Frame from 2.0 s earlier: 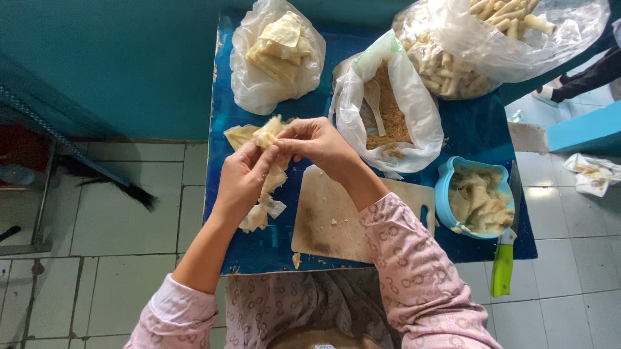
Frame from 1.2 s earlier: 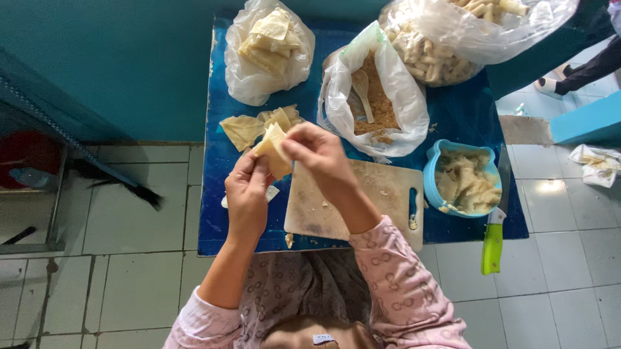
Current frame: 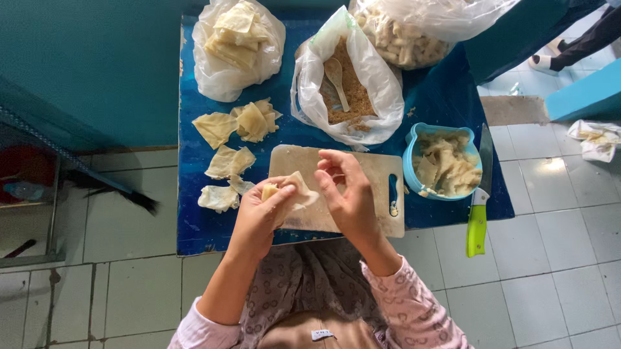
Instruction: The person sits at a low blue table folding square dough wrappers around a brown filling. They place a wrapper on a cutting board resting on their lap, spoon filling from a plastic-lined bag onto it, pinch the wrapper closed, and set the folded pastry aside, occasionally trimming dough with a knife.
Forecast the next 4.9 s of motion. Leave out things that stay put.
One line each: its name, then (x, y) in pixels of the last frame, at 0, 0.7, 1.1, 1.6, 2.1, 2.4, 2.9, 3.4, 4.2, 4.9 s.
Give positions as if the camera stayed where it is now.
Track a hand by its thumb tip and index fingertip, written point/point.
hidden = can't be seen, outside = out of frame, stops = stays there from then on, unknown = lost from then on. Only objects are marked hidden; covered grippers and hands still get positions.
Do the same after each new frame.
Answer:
thin square dough wrapper: (299, 190) (296, 168) (299, 162) (299, 162) (299, 162) (299, 162) (299, 162) hidden hidden hidden
thin square dough wrapper: hidden hidden (291, 183) (285, 190) (301, 200) (299, 201) (301, 180) (298, 177) (300, 164) (300, 164)
small stack of dough wrappers: (273, 193) (263, 188) (286, 188) (276, 194) (276, 212) (272, 209) (281, 187) (261, 172) (288, 199) (224, 199)
torn dough wrapper piece: hidden hidden hidden hidden hidden hidden hidden hidden (299, 196) (269, 157)
left hand: (291, 187)/(293, 179) (253, 155)/(275, 162) (277, 185)/(289, 164) (291, 197)/(290, 179) (285, 199)/(295, 192) (292, 200)/(302, 196) (294, 183)/(278, 191) (281, 170)/(265, 179) (286, 201)/(290, 178) (223, 186)/(231, 177)
right hand: (320, 173)/(322, 152) (310, 159)/(310, 150) (297, 183)/(294, 175) (304, 182)/(302, 184) (312, 183)/(308, 182) (316, 192)/(306, 182) (317, 174)/(320, 171) (312, 173)/(314, 171) (314, 189)/(309, 177) (285, 158)/(288, 153)

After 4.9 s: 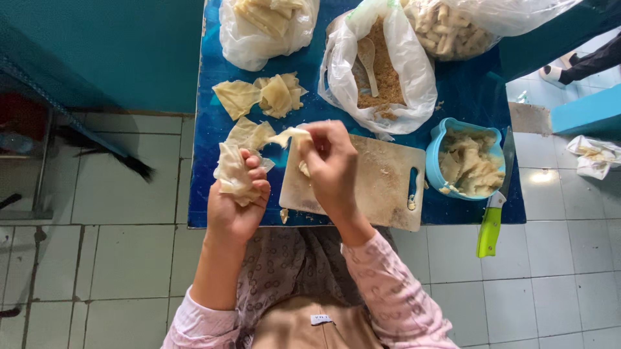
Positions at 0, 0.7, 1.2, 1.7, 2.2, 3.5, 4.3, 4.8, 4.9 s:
thin ragged dough wrapper: hidden hidden hidden hidden hidden (324, 205) (326, 181) stops
thin square dough wrapper: hidden hidden hidden (332, 177) (321, 176) (322, 162) hidden hidden hidden
thin square dough wrapper: hidden (309, 179) (323, 163) (323, 155) (323, 155) hidden hidden hidden hidden
small stack of dough wrappers: (236, 174) (286, 187) (295, 185) (302, 184) (295, 182) hidden hidden hidden hidden
torn dough wrapper piece: (288, 137) (276, 146) stops
left hand: (236, 161)/(245, 153) (304, 186)/(309, 182) (311, 181)/(300, 187) (318, 182)/(308, 190) (310, 176)/(297, 183) (307, 195)/(308, 188) (306, 194)/(314, 175) stops
right hand: (303, 139)/(306, 134) (320, 173)/(313, 168) (336, 169)/(338, 168) (353, 173)/(351, 172) (340, 166)/(342, 165) (332, 188)/(328, 187) (397, 185)/(399, 164) (449, 191)/(443, 176) (443, 191)/(435, 176)

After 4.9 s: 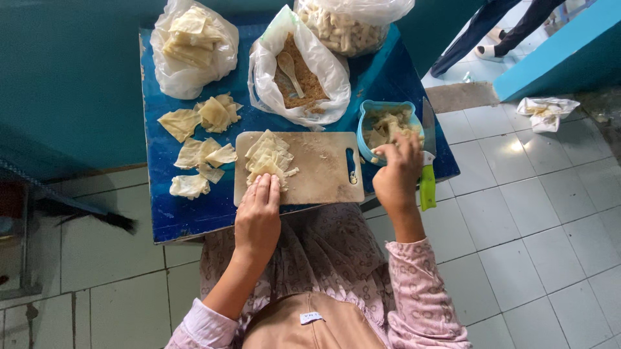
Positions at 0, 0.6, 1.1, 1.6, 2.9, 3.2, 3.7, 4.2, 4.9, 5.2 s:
left hand: (271, 200)/(272, 177) (273, 197)/(274, 174) (275, 197)/(276, 174) (275, 199)/(277, 176) (279, 204)/(281, 185) (282, 191)/(278, 181) (277, 180)/(265, 158) (276, 178)/(264, 157) (261, 176)/(257, 153) (264, 175)/(258, 174)
right hand: (393, 166)/(382, 154) (376, 179)/(373, 162) (389, 160)/(381, 150) (388, 151)/(371, 140) (313, 157)/(272, 150) (313, 160)/(276, 139) (314, 156)/(283, 140) (313, 145)/(284, 126) (367, 176)/(364, 166) (300, 89)/(307, 89)

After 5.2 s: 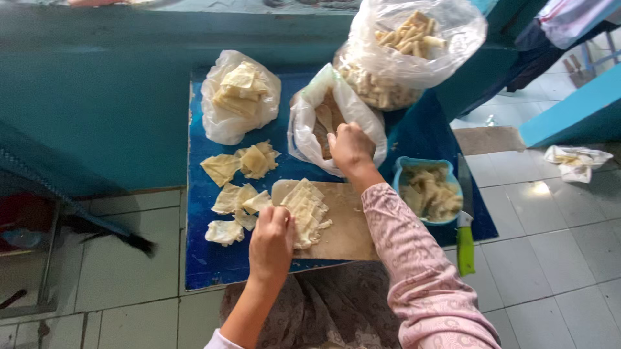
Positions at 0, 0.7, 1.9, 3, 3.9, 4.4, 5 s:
small plastic spoon: (326, 118) (329, 128) (347, 144) (369, 226) (365, 207) (334, 142) (334, 142)
thin ragged dough wrapper: (308, 228) (308, 228) (308, 228) (340, 222) (350, 224) stops
left hand: (292, 218)/(286, 217) (293, 239)/(284, 238) (284, 233)/(280, 231) (325, 225)/(320, 223) (344, 229)/(339, 226) (341, 235)/(335, 232) (341, 235)/(335, 234)
right hand: (331, 134)/(337, 133) (343, 137)/(346, 134) (376, 147)/(368, 145) (398, 228)/(388, 227) (397, 216)/(387, 209) (360, 211)/(366, 214) (357, 229)/(361, 217)

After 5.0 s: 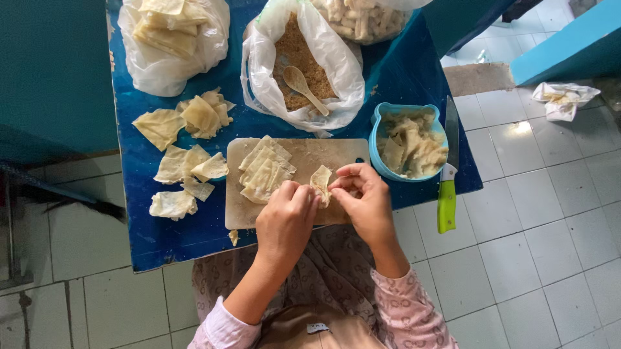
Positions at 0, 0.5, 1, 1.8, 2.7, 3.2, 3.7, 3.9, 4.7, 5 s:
left hand: (317, 196)/(309, 196) (315, 202)/(314, 197) (314, 195)/(312, 183) (308, 203)/(312, 191) (304, 199)/(309, 180) (300, 203)/(307, 177) (299, 200)/(306, 180) (300, 196)/(302, 180) (304, 190)/(309, 181) (311, 181)/(307, 180)
right hand: (334, 188)/(339, 175) (332, 207)/(328, 194) (327, 197)/(331, 194) (326, 198)/(326, 188) (325, 192)/(325, 181) (329, 190)/(330, 182) (328, 190)/(325, 182) (324, 186)/(327, 181) (321, 188)/(318, 181) (323, 188)/(326, 180)

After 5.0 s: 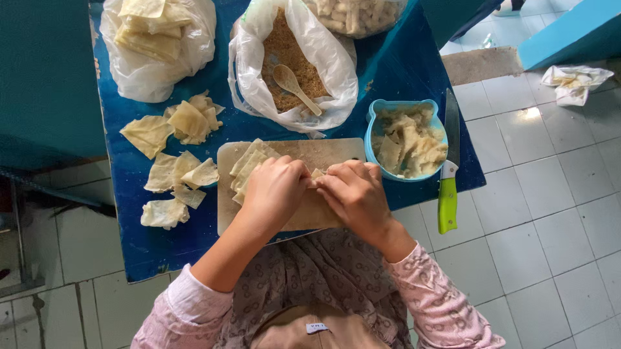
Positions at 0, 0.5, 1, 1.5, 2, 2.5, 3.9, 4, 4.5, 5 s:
small plastic spoon: (293, 86) (293, 86) (293, 86) (293, 86) (293, 86) (293, 86) (315, 92) (320, 89) (309, 97) (318, 100)
thin ragged dough wrapper: (315, 177) (317, 176) (318, 144) (318, 108) hidden hidden hidden hidden hidden hidden
thin square dough wrapper: hidden hidden hidden hidden hidden (274, 182) (298, 186) (312, 183) (328, 190) (312, 192)
left hand: (308, 182)/(305, 181) (304, 193)/(311, 182) (298, 172)/(308, 135) (206, 183)/(186, 151) (231, 186)/(224, 174) (253, 172)/(248, 172) (278, 188)/(275, 188) (299, 188)/(300, 188) (310, 193)/(308, 187) (294, 192)/(287, 195)
right hand: (321, 190)/(322, 181) (322, 192)/(322, 180) (336, 176)/(327, 142) (328, 112)/(333, 107) (345, 60)/(335, 64) (296, 208)/(289, 202) (330, 88)/(331, 85) (338, 83)/(336, 81) (329, 86)/(325, 87) (346, 92)/(341, 92)

